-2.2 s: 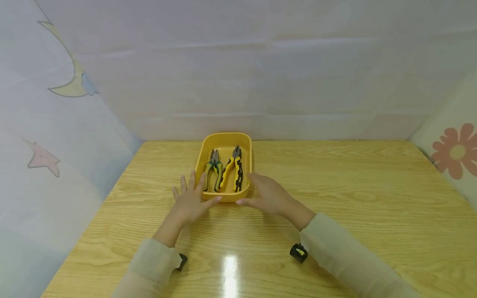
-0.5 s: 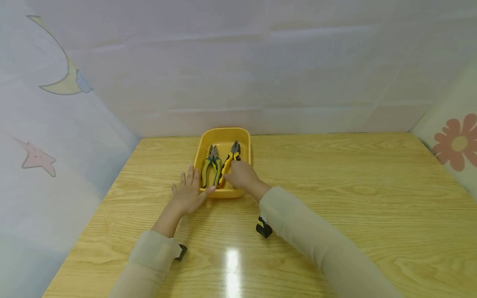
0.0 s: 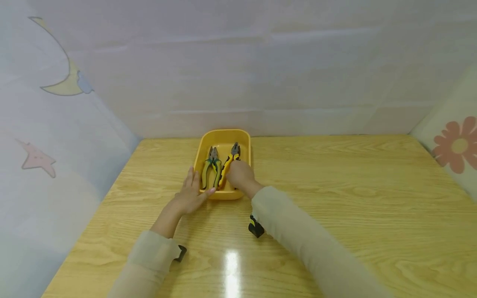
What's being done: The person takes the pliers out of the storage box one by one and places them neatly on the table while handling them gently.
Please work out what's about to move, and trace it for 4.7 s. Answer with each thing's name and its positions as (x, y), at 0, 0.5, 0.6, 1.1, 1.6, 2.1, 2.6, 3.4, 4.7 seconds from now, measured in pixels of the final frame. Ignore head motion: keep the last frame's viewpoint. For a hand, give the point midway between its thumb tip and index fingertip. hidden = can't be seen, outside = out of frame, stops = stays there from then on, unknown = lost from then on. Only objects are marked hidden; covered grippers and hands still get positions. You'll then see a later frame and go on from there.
right hand: (235, 177) (235, 178) (235, 178) (234, 178) (235, 178) (235, 175) (237, 175) (234, 170) (237, 166)

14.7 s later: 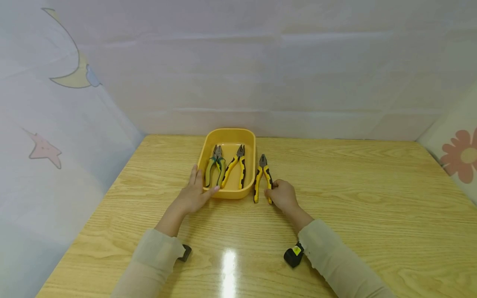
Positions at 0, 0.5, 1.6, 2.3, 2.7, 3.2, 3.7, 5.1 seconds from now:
right hand: (273, 191) (274, 193) (276, 194) (275, 195) (276, 192) (277, 189) (274, 187) (255, 179)

